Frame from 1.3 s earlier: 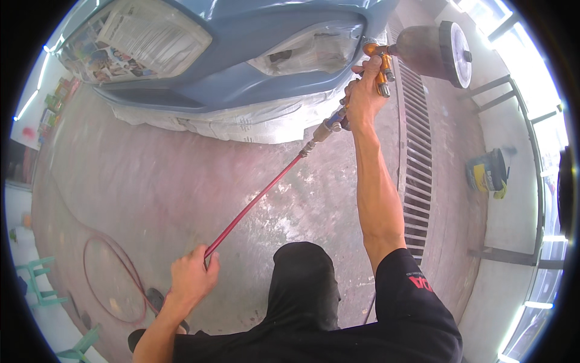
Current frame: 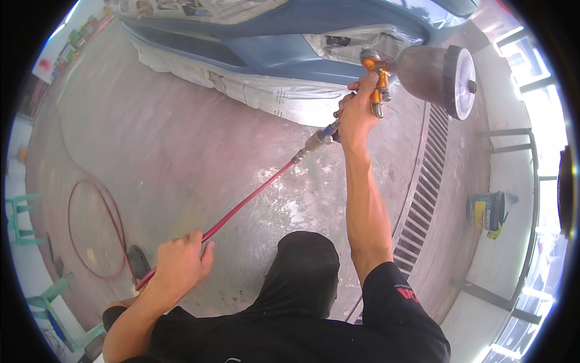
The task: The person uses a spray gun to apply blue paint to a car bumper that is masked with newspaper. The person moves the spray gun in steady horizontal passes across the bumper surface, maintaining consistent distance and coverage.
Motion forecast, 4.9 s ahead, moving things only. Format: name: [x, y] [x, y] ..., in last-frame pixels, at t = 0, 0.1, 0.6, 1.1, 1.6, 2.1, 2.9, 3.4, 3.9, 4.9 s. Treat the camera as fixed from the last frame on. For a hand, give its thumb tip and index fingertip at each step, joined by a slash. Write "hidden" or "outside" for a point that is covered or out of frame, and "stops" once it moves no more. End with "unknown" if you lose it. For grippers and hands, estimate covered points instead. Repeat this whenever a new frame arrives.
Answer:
orange spray gun with paint cup: [379, 76] [351, 73] [240, 77] [251, 36] [184, 65] [262, 81] [337, 107] [315, 88] [259, 90] [278, 96]
red air hose: [227, 218] [214, 230] [167, 283] [165, 276] [159, 282] [167, 289] [280, 237] [254, 224] [165, 268] [177, 251]
left hand: [208, 250]/[196, 242] [203, 249]/[190, 227] [270, 90]/[263, 83] [265, 29]/[276, 32] [194, 57]/[204, 64] [286, 86]/[278, 87] [235, 256]/[216, 241] [197, 272]/[185, 272] [138, 304]/[138, 314] [148, 290]/[140, 294]
right hand: [372, 74]/[354, 84] [340, 72]/[327, 86] [219, 132]/[273, 80] [329, 219]/[335, 220] [307, 257]/[308, 258] [298, 176]/[325, 133] [342, 109]/[316, 99] [315, 83]/[293, 81] [257, 87]/[239, 92] [271, 90]/[258, 89]

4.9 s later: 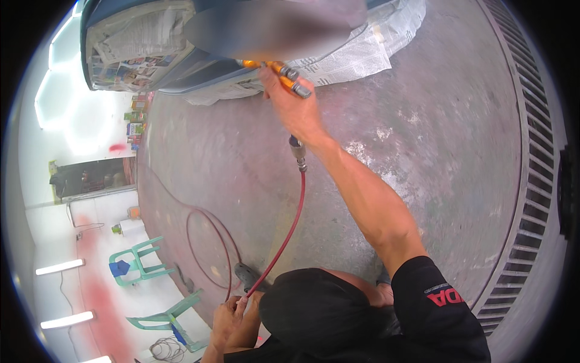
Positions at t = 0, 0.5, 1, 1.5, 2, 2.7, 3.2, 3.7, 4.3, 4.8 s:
orange spray gun with paint cup: [279, 71] [327, 7] [276, 21] outside outside outside hidden hidden outside hidden
red air hose: [276, 257] [298, 246] [293, 257] [293, 242] [348, 234] [384, 221] [323, 208] [283, 208] [263, 209] [284, 209]
left hand: [245, 298]/[242, 302] [264, 297]/[257, 292] [268, 295]/[260, 288] [265, 295]/[257, 288] [310, 269]/[304, 260] [344, 258]/[340, 251] [293, 256]/[289, 250] [256, 264]/[255, 262] [242, 279]/[243, 280] [252, 280]/[254, 279]
right hand: [260, 72]/[257, 78] [311, 10]/[312, 23] [257, 34]/[268, 38] outside outside outside unknown

